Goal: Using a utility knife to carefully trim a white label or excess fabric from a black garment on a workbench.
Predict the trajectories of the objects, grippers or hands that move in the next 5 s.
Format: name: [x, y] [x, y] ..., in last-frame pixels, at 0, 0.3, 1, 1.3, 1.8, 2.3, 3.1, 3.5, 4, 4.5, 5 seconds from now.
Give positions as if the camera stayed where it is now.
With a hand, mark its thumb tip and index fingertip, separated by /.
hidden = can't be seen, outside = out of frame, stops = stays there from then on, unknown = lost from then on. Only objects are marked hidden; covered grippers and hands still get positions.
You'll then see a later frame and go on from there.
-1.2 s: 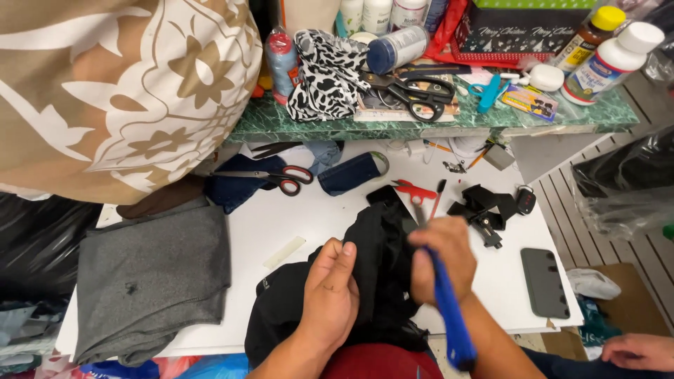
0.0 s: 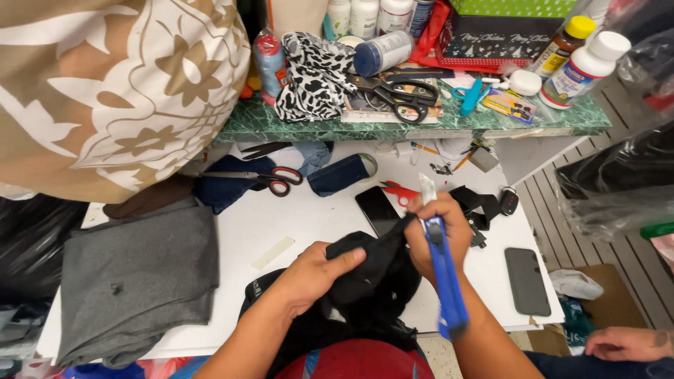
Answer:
black garment: [358, 292] [359, 269] [379, 266] [387, 274] [383, 277] [386, 285] [399, 267] [394, 271] [392, 268] [389, 277] [380, 287]
blue utility knife: [442, 265] [433, 320] [465, 286] [467, 293] [463, 257] [480, 247] [472, 257] [482, 252] [484, 272] [503, 273] [461, 256]
left hand: [361, 251]/[354, 263] [348, 218]/[351, 236] [396, 258]/[393, 268] [408, 278]/[405, 286] [418, 294]/[411, 257] [373, 265]/[373, 269] [415, 257]/[408, 268] [397, 254]/[391, 265] [420, 262]/[412, 277] [416, 269]/[410, 282] [396, 294]/[403, 262]
right hand: [416, 222]/[422, 220] [402, 304]/[395, 292] [434, 251]/[425, 240] [432, 248]/[426, 242] [428, 229]/[430, 219] [438, 227]/[431, 216] [448, 246]/[439, 233] [457, 226]/[448, 219] [431, 252]/[459, 245] [451, 248]/[473, 248] [413, 221]/[425, 221]

